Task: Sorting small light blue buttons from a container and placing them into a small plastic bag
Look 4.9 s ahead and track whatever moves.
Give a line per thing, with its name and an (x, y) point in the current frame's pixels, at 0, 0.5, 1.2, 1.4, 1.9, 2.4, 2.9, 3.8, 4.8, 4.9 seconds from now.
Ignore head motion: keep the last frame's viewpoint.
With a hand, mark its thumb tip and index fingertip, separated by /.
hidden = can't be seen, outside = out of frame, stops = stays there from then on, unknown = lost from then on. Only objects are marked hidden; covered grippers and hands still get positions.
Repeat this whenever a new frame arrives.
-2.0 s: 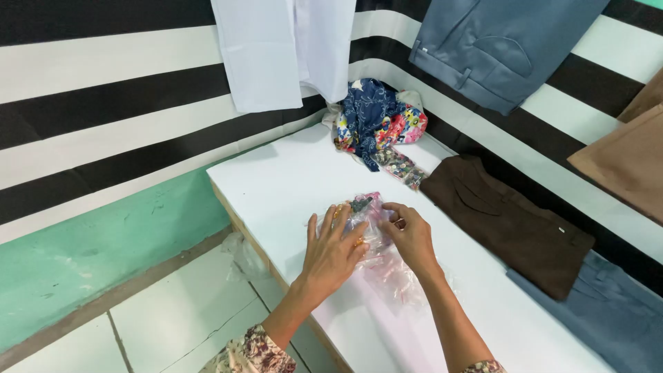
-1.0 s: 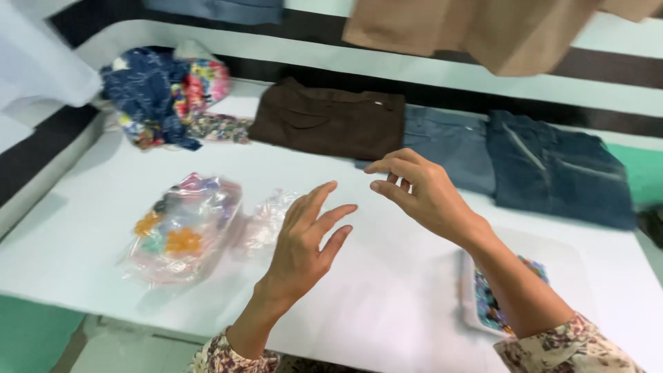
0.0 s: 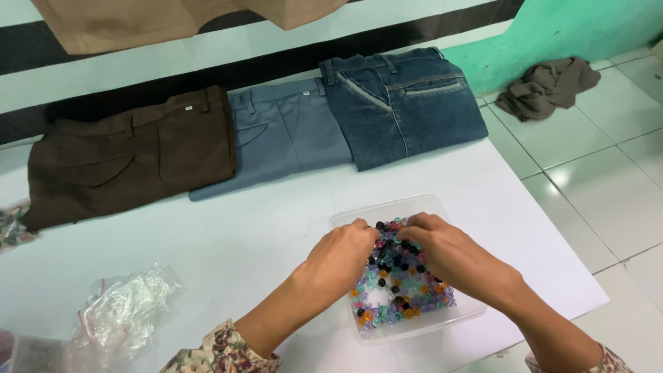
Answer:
light blue button: hidden hidden hidden hidden (353, 260) (274, 298) (262, 300) stops
light blue button: hidden hidden hidden hidden hidden (296, 300) (291, 298) (283, 293) stops
left hand: (356, 251)/(365, 249) (353, 264)/(361, 262) (382, 238)/(386, 239) (388, 230)/(392, 229) (354, 265)/(356, 254) (275, 303)/(274, 292) (275, 290)/(274, 279) (372, 251)/(376, 256) (260, 322)/(248, 326) (268, 324)/(253, 327)
right hand: (425, 241)/(403, 239) (415, 260)/(404, 256) (416, 248)/(410, 237) (413, 251)/(409, 236) (404, 255)/(398, 245) (299, 308)/(294, 296) (301, 301)/(296, 291) (400, 262)/(405, 263) (292, 322)/(291, 309) (285, 324)/(281, 315)

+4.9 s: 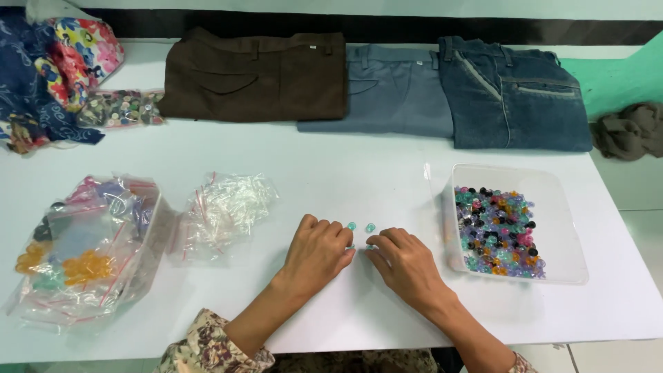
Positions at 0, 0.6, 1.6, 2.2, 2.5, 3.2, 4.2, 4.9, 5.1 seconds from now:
light blue button: hidden hidden hidden (350, 267) (344, 271) hidden hidden (346, 281) (346, 281)
light blue button: hidden hidden hidden (387, 269) (367, 272) hidden hidden (365, 281) (365, 281)
left hand: (352, 248)/(341, 245) (417, 239)/(413, 229) (471, 221)/(473, 223) (349, 270)/(347, 264) (345, 274)/(340, 267) (458, 233)/(458, 239) (466, 210)/(472, 209) (345, 299)/(339, 302) (346, 303)/(343, 302)
right hand: (371, 251)/(371, 241) (461, 235)/(462, 220) (500, 237)/(494, 229) (390, 272)/(389, 263) (371, 275)/(370, 267) (482, 251)/(480, 252) (482, 233)/(480, 224) (373, 299)/(374, 293) (368, 299)/(368, 290)

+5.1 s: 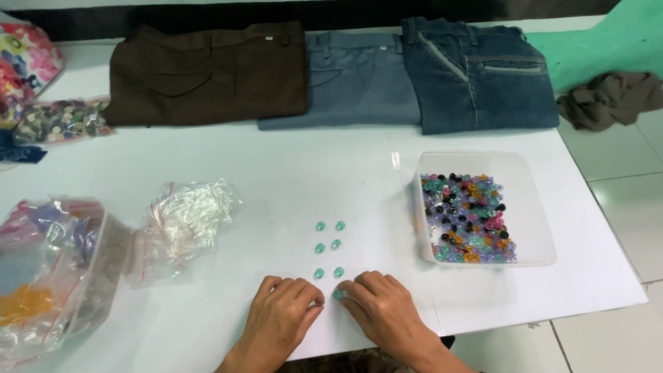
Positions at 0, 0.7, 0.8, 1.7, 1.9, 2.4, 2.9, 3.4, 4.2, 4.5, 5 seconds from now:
small clear zip bag with red stripe: hidden hidden hidden hidden hidden hidden hidden hidden (298, 160) (307, 186) (310, 199)
light blue button: hidden hidden hidden hidden (346, 185) (327, 212) (327, 213) (327, 215) (327, 215) (327, 215) hidden
light blue button: hidden hidden hidden hidden (406, 191) (341, 215) (337, 216) stops
left hand: (320, 303)/(316, 302) (434, 186)/(438, 191) (432, 184)/(436, 187) (404, 176)/(411, 176) (341, 191)/(343, 183) (326, 212)/(327, 207) (280, 237)/(278, 232) (197, 312)/(209, 309) (301, 161)/(303, 165) (313, 184)/(306, 193) (316, 197)/(308, 198)
right hand: (343, 296)/(342, 287) (471, 193)/(465, 188) (473, 196)/(467, 188) (466, 185)/(463, 174) (408, 198)/(402, 185) (343, 219)/(339, 211) (288, 223)/(278, 212) (210, 242)/(192, 255) (330, 184)/(322, 170) (317, 201)/(315, 184) (306, 211)/(307, 208)

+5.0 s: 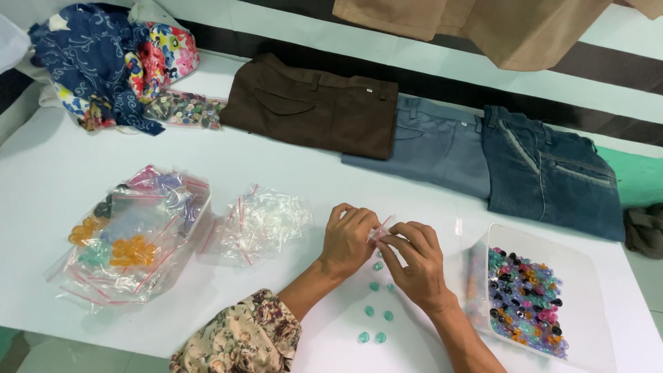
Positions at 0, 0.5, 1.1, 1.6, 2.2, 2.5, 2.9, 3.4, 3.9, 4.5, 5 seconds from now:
small clear zip bag with red stripe: (380, 232) (380, 230) (365, 203) (376, 217) (386, 227) (387, 228) (366, 202) (358, 195) (386, 224) (398, 238) (390, 231)
light blue button: (377, 266) (377, 266) (377, 266) (377, 266) (377, 266) (377, 266) (377, 266) (375, 262) (410, 227) hidden hidden
light blue button: (392, 256) (392, 256) (395, 245) (398, 235) (405, 226) (408, 227) hidden hidden hidden hidden hidden
left hand: (381, 233)/(376, 231) (395, 245)/(394, 211) (375, 215)/(367, 189) (383, 228)/(378, 201) (391, 239)/(388, 212) (392, 240)/(389, 214) (378, 211)/(371, 187) (371, 200)/(361, 183) (390, 233)/(387, 208) (403, 251)/(401, 222) (406, 253)/(399, 208)
right hand: (379, 242)/(381, 239) (394, 238)/(382, 232) (381, 255)/(380, 246) (395, 242)/(392, 231) (408, 230)/(405, 217) (407, 230)/(405, 215) (400, 231)/(397, 226) (376, 266)/(373, 259) (409, 232)/(410, 220) (419, 225)/(419, 215) (397, 236)/(397, 236)

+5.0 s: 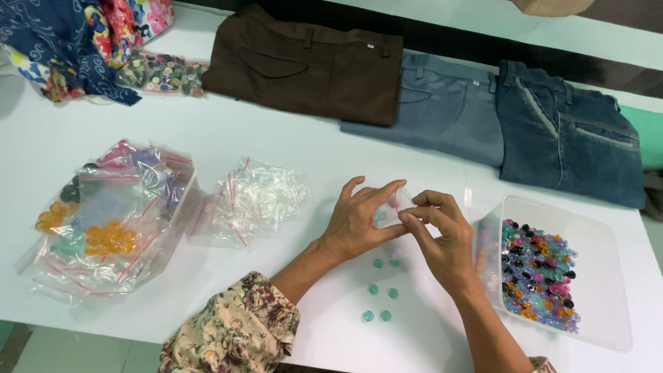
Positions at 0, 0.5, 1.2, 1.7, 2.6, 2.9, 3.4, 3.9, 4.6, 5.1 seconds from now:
small clear zip bag with red stripe: (395, 208) (353, 168) (393, 210) (400, 218) (367, 176) (394, 207) (396, 216) (377, 196) (372, 191) (410, 231)
light blue button: (377, 263) (379, 263) (418, 214) (410, 211) hidden hidden hidden hidden hidden hidden
light blue button: (373, 289) (373, 289) (373, 289) (373, 289) (404, 242) (416, 223) hidden hidden hidden hidden
light blue button: (368, 316) (368, 316) (368, 316) (368, 316) (368, 316) (368, 316) (368, 316) (368, 316) (377, 290) (449, 218)
left hand: (413, 231)/(404, 182) (374, 178)/(361, 143) (410, 227)/(405, 185) (417, 236)/(410, 197) (383, 189)/(373, 158) (409, 221)/(402, 187) (414, 231)/(408, 195) (392, 197)/(390, 172) (381, 181)/(386, 165) (425, 246)/(432, 218)
right hand: (403, 214)/(403, 214) (383, 265)/(380, 250) (415, 219)/(415, 207) (419, 215)/(420, 200) (373, 277)/(368, 283) (414, 228)/(414, 220) (418, 220)/(421, 209) (395, 262)/(391, 247) (374, 294)/(368, 293) (446, 224)/(454, 213)

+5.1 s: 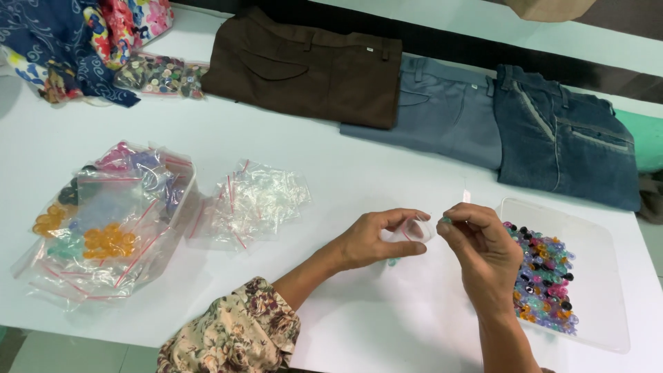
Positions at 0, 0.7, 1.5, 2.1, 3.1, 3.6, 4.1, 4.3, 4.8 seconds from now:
small clear zip bag with red stripe: (408, 235) (406, 236) (396, 224) (422, 203) (419, 204) (414, 204) stops
light blue button: (446, 222) (425, 230) hidden hidden hidden hidden hidden hidden hidden
left hand: (423, 250)/(429, 222) (422, 254)/(430, 225) (414, 221)/(398, 202) (403, 220)/(400, 212) (404, 221)/(400, 210) (405, 231)/(401, 220) (407, 229)/(402, 223) (407, 227)/(399, 226) (404, 221)/(397, 225)
right hand: (444, 228)/(451, 217) (424, 239)/(430, 226) (403, 230)/(421, 206) (419, 212)/(415, 205) (410, 216)/(415, 204) (410, 218)/(410, 216) (409, 218)/(409, 223) (413, 215)/(410, 217) (412, 215)/(409, 214)

